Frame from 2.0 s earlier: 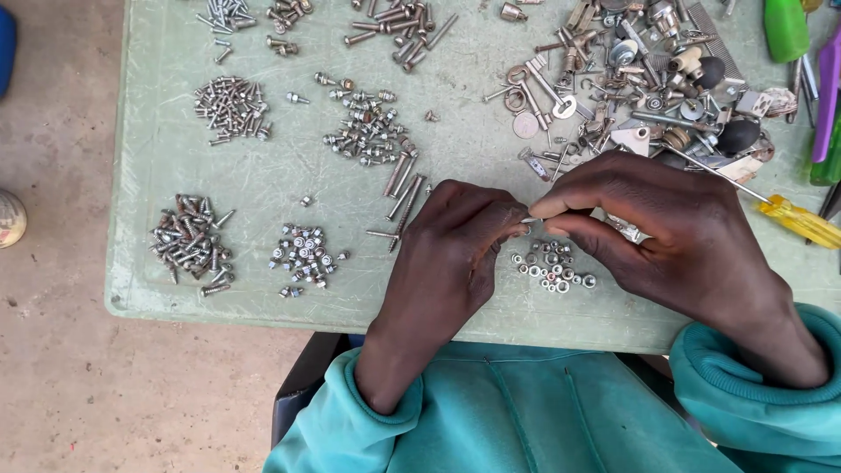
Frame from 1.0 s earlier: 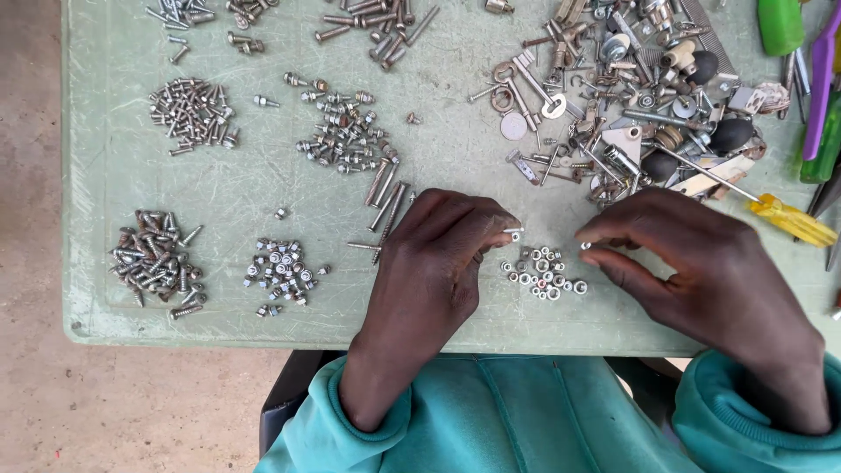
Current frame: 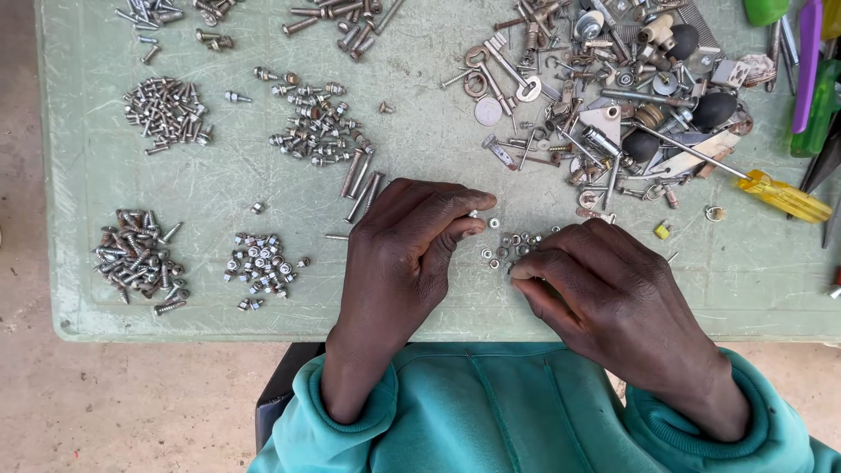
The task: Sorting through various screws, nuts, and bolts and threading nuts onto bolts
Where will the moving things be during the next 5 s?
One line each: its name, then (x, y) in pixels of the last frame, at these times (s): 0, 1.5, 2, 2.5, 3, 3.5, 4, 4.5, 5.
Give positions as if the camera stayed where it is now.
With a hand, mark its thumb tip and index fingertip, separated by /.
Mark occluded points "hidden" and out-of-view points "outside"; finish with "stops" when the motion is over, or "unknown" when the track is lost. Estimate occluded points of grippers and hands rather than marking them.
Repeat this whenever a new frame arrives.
small silver bolt: (473, 214) (482, 216) (479, 215) (480, 215) (482, 221) (484, 221) (485, 220) (482, 214) (490, 201)
small silver nut: hidden hidden hidden hidden (488, 228) (486, 225) (481, 220) (492, 214) (489, 201)
left hand: (467, 219)/(490, 200) (465, 216)/(499, 206) (471, 216)/(494, 209) (472, 218)/(492, 207) (466, 225)/(487, 209) (446, 242)/(480, 223) (461, 229)/(485, 203) (487, 229)/(492, 187) (488, 232)/(494, 199)
right hand: (517, 280)/(523, 278) (520, 277)/(529, 265) (545, 274)/(545, 263) (512, 276)/(516, 261) (488, 227)/(494, 214) (495, 231)/(485, 210) (482, 232)/(487, 208) (507, 212)/(520, 206) (514, 197)/(518, 190)

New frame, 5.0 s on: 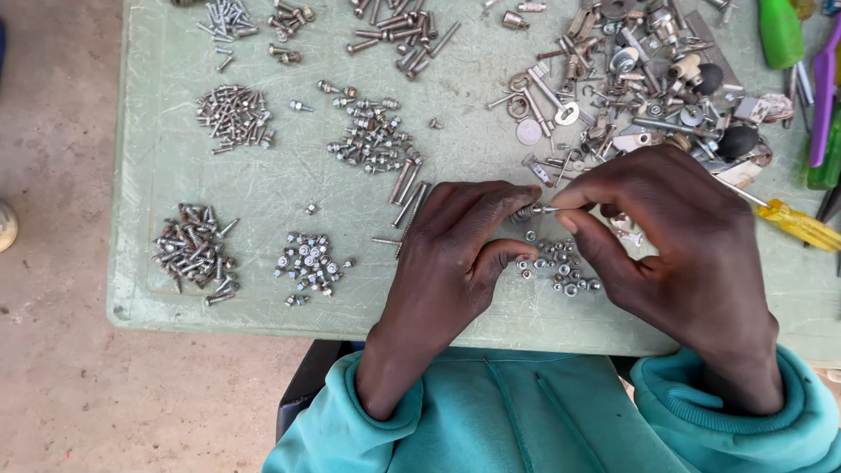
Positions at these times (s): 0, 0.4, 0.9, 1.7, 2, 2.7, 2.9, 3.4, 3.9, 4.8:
small silver bolt: (539, 210) (532, 230) (545, 229) (533, 230) (539, 203) stops
small silver nut: hidden hidden hidden hidden hidden (588, 204) (566, 199) (554, 207) (554, 212) hidden
left hand: (531, 240)/(539, 209) (532, 227)/(537, 222) (526, 226)/(544, 219) (528, 230)/(541, 223) (497, 223)/(548, 196) (489, 241)/(549, 195) (493, 234)/(545, 197) (496, 243)/(539, 215) (492, 249)/(532, 216) (479, 252)/(544, 200)
right hand: (562, 207)/(566, 201) (545, 230)/(551, 224) (564, 223)/(568, 217) (592, 225)/(584, 217) (569, 248)/(557, 227) (593, 208)/(597, 193) (576, 207)/(561, 186) (557, 204)/(548, 195) (549, 231)/(542, 196) (614, 236)/(607, 215)

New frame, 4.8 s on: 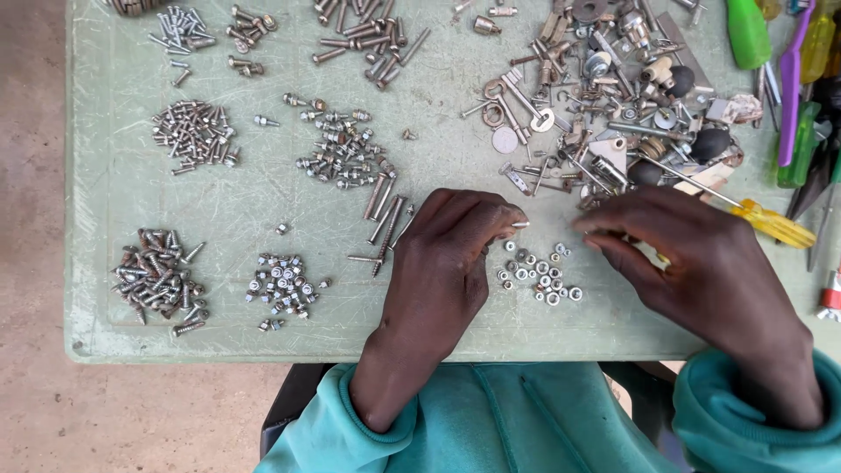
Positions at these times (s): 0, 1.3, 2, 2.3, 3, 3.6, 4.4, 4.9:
small silver nut: hidden hidden (529, 238) (527, 239) (520, 233) (505, 231) stops
left hand: (458, 270)/(522, 218) (476, 250)/(527, 220) (471, 270)/(519, 235) (487, 266)/(517, 239) (475, 261)/(516, 222) (488, 244)/(507, 178) (503, 236)/(506, 182) (502, 234)/(510, 184)
right hand: (592, 251)/(585, 229) (595, 252)/(593, 240) (525, 250)/(535, 229) (516, 260)/(540, 231) (527, 238)/(527, 226) (520, 242)/(515, 224) (550, 234)/(542, 208) (570, 241)/(554, 257)

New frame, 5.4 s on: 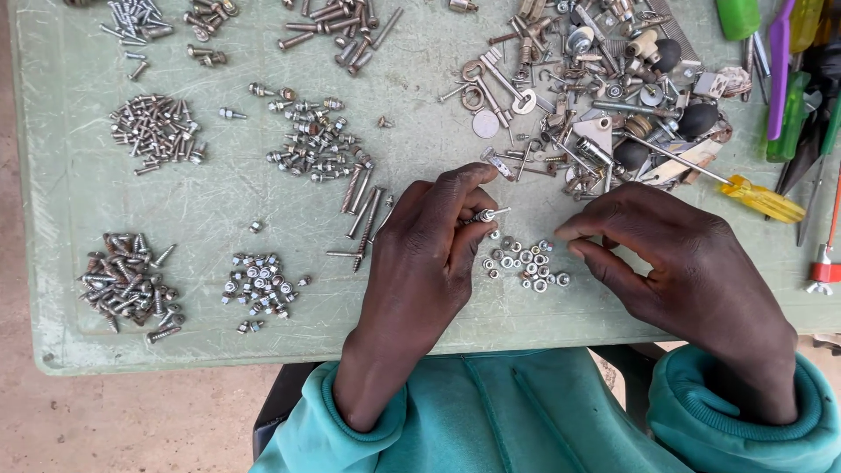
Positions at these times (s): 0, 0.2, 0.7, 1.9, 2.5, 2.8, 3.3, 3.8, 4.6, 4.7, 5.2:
small silver nut: hidden hidden hidden (511, 209) (507, 217) (505, 214) (502, 219) (493, 213) stops
right hand: (577, 248)/(564, 237) (580, 297)/(570, 278) (552, 303)/(543, 290) (511, 214)/(515, 188) (504, 225)/(510, 206) (504, 262)/(536, 238) (510, 270)/(506, 209) (503, 277)/(500, 182) (534, 277)/(520, 256) (522, 282)/(515, 260) (513, 286)/(516, 255)

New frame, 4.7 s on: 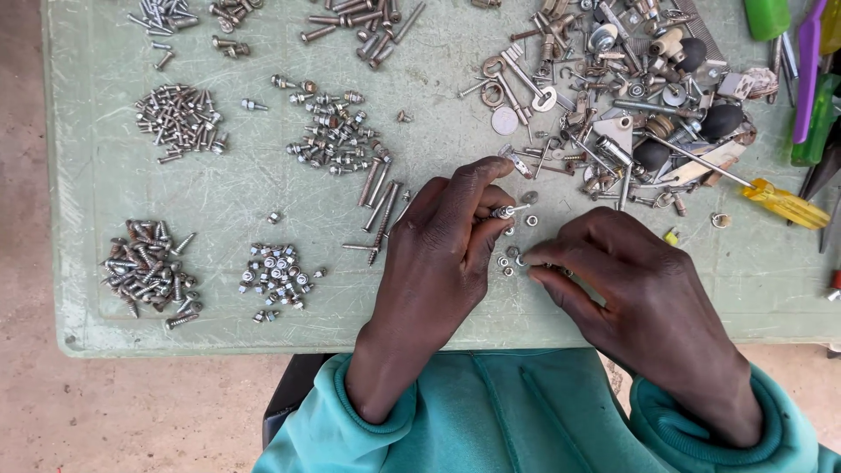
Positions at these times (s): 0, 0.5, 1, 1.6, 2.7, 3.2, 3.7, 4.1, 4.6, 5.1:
small silver nut: hidden hidden hidden (528, 212) (528, 212) (525, 216) (522, 208) (515, 209) stops
right hand: (535, 280)/(528, 258) (525, 284)/(528, 253) (572, 214)/(571, 210) (518, 224)/(541, 209) (544, 239)/(579, 235) (527, 276)/(528, 206) (506, 266)/(516, 182) (513, 246)/(541, 219) (579, 243)/(587, 227) (583, 265)/(565, 240)

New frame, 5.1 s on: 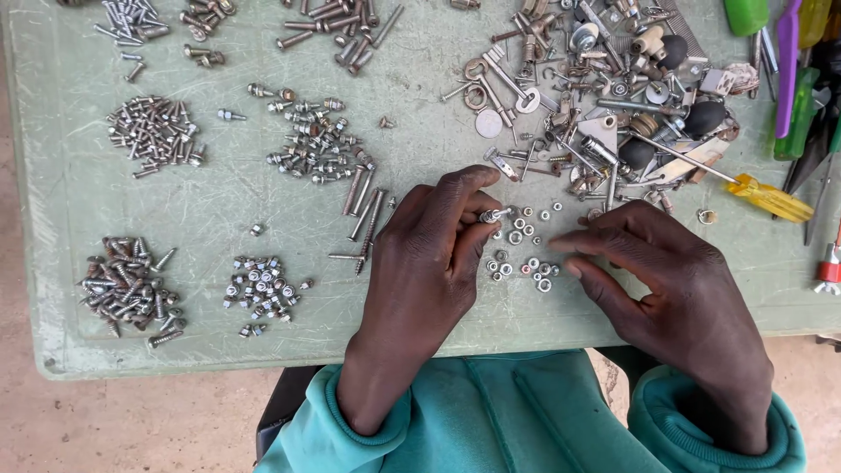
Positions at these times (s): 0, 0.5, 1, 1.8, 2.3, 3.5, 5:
small silver nut: hidden (547, 221) (511, 220) (514, 218) (515, 222) (518, 219) hidden
left hand: (490, 222)/(498, 177) (492, 223)/(498, 176) (485, 229)/(492, 176) (477, 229)/(498, 178) (488, 226)/(499, 177) (468, 236)/(498, 181) (529, 268)/(529, 256)
right hand: (570, 267)/(551, 242) (552, 223)/(556, 221) (518, 215)/(514, 205) (480, 229)/(526, 221) (510, 240)/(510, 209) (486, 229)/(528, 217) (620, 269)/(585, 263)

